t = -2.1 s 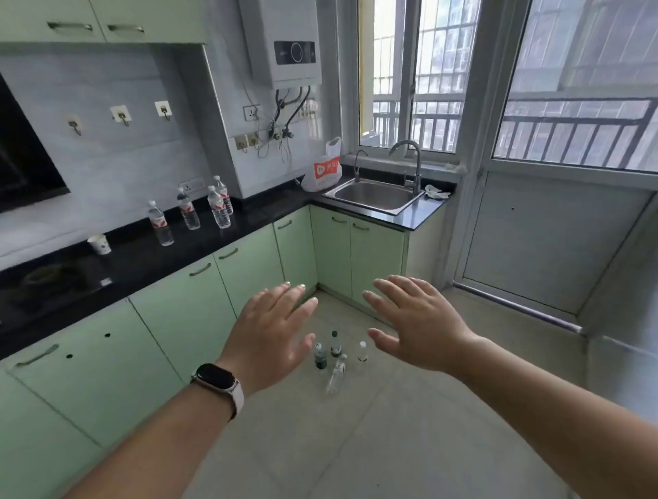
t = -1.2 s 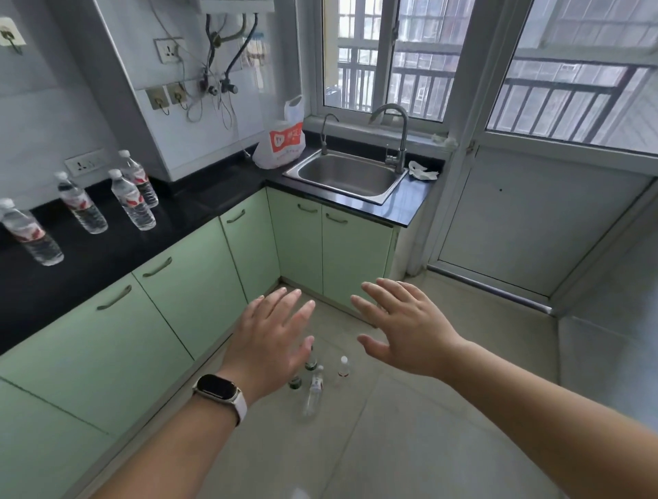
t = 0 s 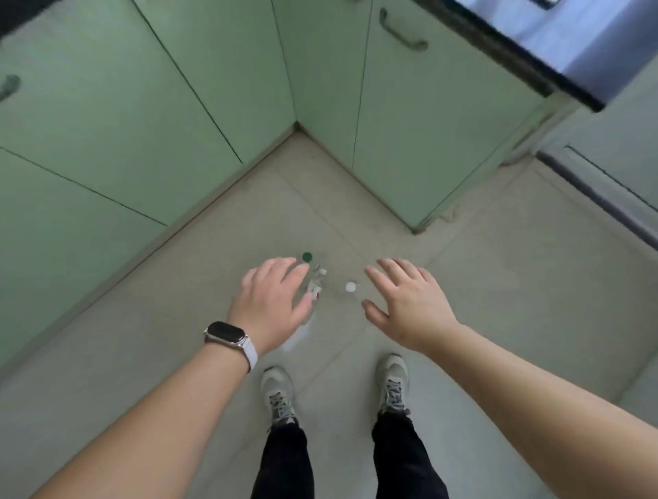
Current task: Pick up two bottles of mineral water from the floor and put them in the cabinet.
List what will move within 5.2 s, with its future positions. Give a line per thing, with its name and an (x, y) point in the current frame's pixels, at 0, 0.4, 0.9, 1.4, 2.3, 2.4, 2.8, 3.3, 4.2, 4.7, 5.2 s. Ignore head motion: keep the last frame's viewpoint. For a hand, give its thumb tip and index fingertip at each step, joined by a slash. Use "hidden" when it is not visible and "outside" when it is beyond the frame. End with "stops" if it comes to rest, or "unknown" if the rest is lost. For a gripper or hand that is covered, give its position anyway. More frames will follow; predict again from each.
red-label water bottle with white cap: (314, 289) (314, 289) (314, 291) (315, 291) (268, 304) (243, 315) (21, 414) outside outside hidden hidden
red-label water bottle with white cap: (351, 291) (351, 291) (351, 291) (347, 283) (331, 280) (314, 280) (128, 350) outside hidden hidden hidden
left hand: (308, 295)/(300, 277) (306, 312)/(300, 304) (318, 302)/(308, 292) (321, 300)/(314, 294) (281, 316)/(260, 300) (256, 331)/(229, 312) outside unknown
right hand: (366, 302)/(372, 275) (349, 303)/(358, 283) (345, 301)/(359, 281) (340, 292)/(350, 278) (322, 299)/(336, 269) (307, 302)/(319, 268) (123, 396)/(137, 316) outside unknown

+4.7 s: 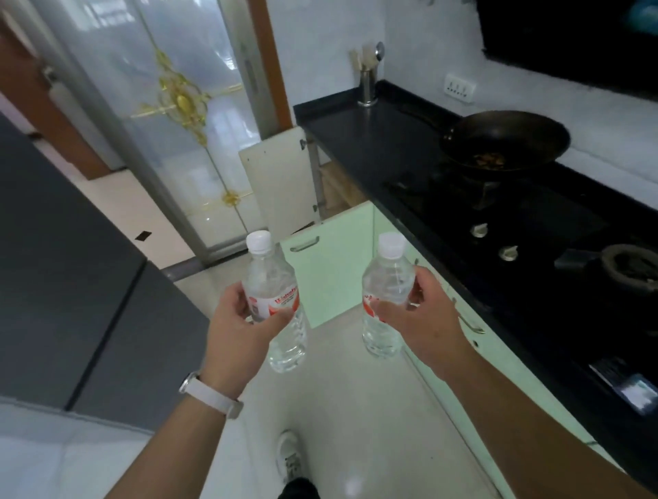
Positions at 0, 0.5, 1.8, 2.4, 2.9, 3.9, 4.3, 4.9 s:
red-label water bottle with white cap: (276, 303) (157, 221) (249, 113) (268, 103) (283, 130) (307, 189) (310, 167) (326, 163)
red-label water bottle with white cap: (386, 296) (237, 211) (281, 117) (287, 118) (296, 144) (316, 192) (320, 173) (345, 173)
left hand: (289, 312)/(265, 285) (193, 240)/(177, 224) (257, 139)/(254, 130) (279, 132)/(282, 126) (291, 154)/(292, 149) (314, 202)/(313, 195) (319, 175)/(320, 167) (338, 169)/(338, 160)
right hand: (370, 302)/(389, 279) (238, 221)/(254, 207) (282, 132)/(291, 125) (290, 132)/(302, 132) (296, 156)/(308, 158) (319, 199)/(327, 195) (324, 177)/(332, 172) (349, 173)/(356, 168)

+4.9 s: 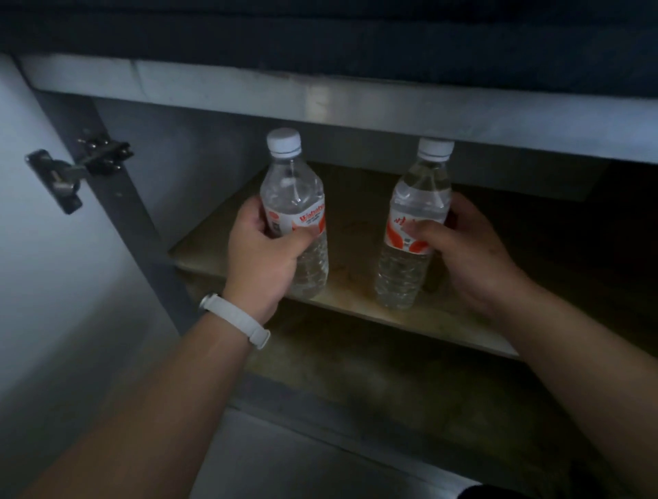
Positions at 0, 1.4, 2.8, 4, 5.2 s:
red-label water bottle with white cap: (295, 216) (338, 183) (307, 177) hidden hidden
red-label water bottle with white cap: (413, 226) (413, 188) (375, 187) hidden hidden
left hand: (317, 230)/(290, 196) (346, 218)/(330, 196) (195, 363)/(198, 325) unknown
right hand: (403, 222)/(412, 193) (388, 228)/(407, 194) (260, 331)/(281, 297) unknown

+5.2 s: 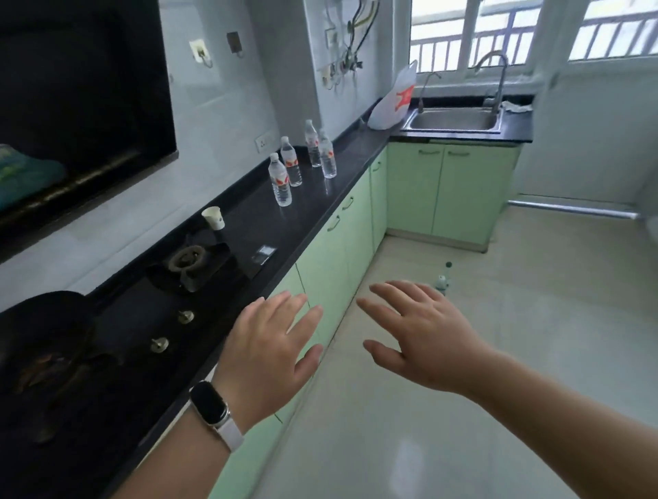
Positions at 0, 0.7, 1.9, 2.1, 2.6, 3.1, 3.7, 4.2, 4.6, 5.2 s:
left hand: (315, 343)/(311, 310) (407, 220)/(411, 199) (594, 141)/(589, 130) (584, 130)/(573, 122) (533, 119)/(523, 114) (498, 116)/(488, 113) (468, 143)/(458, 145) (450, 219)/(442, 220) (447, 270)/(436, 271) (448, 288)/(433, 288)
right hand: (369, 342)/(367, 303) (448, 226)/(452, 206) (646, 141)/(640, 129) (629, 132)/(622, 121) (568, 110)/(560, 104) (526, 114)/(515, 109) (484, 140)/(473, 142) (463, 212)/(455, 213) (457, 252)/(447, 247) (451, 278)/(441, 272)

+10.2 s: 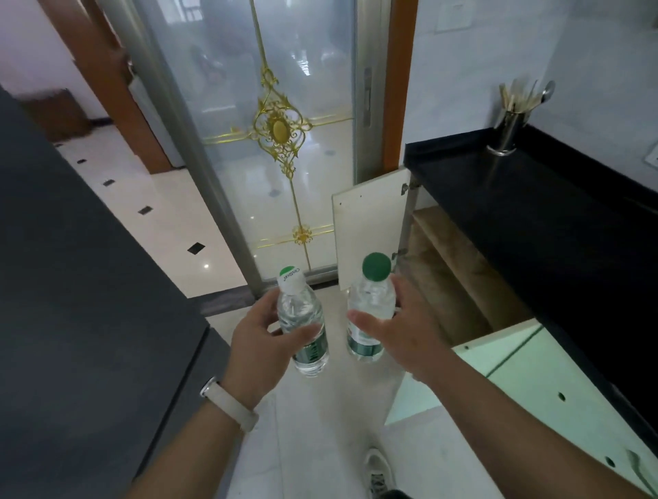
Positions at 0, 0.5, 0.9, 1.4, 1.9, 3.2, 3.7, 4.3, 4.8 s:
green-label water bottle with white and green cap: (302, 322) (328, 218) (349, 189) (374, 177) (394, 173) (409, 226) (413, 245) (421, 213) (431, 202)
water bottle with green cap: (370, 309) (387, 218) (386, 199) (403, 192) (431, 189) (425, 239) (426, 253) (436, 223) (445, 211)
left hand: (315, 330)/(299, 293) (336, 226)/(330, 202) (355, 195)/(355, 177) (379, 180)/(384, 164) (400, 176)/(403, 163) (413, 231)/(415, 221) (415, 250)/(417, 242) (427, 214)/(428, 206) (439, 201)/(440, 193)
right hand: (344, 310)/(365, 282) (368, 219)/(384, 204) (372, 201)/(388, 188) (391, 190)/(414, 184) (420, 188)/(438, 182) (417, 236)/(431, 236) (419, 252)/(430, 247) (433, 222)/(439, 218) (443, 203)/(451, 199)

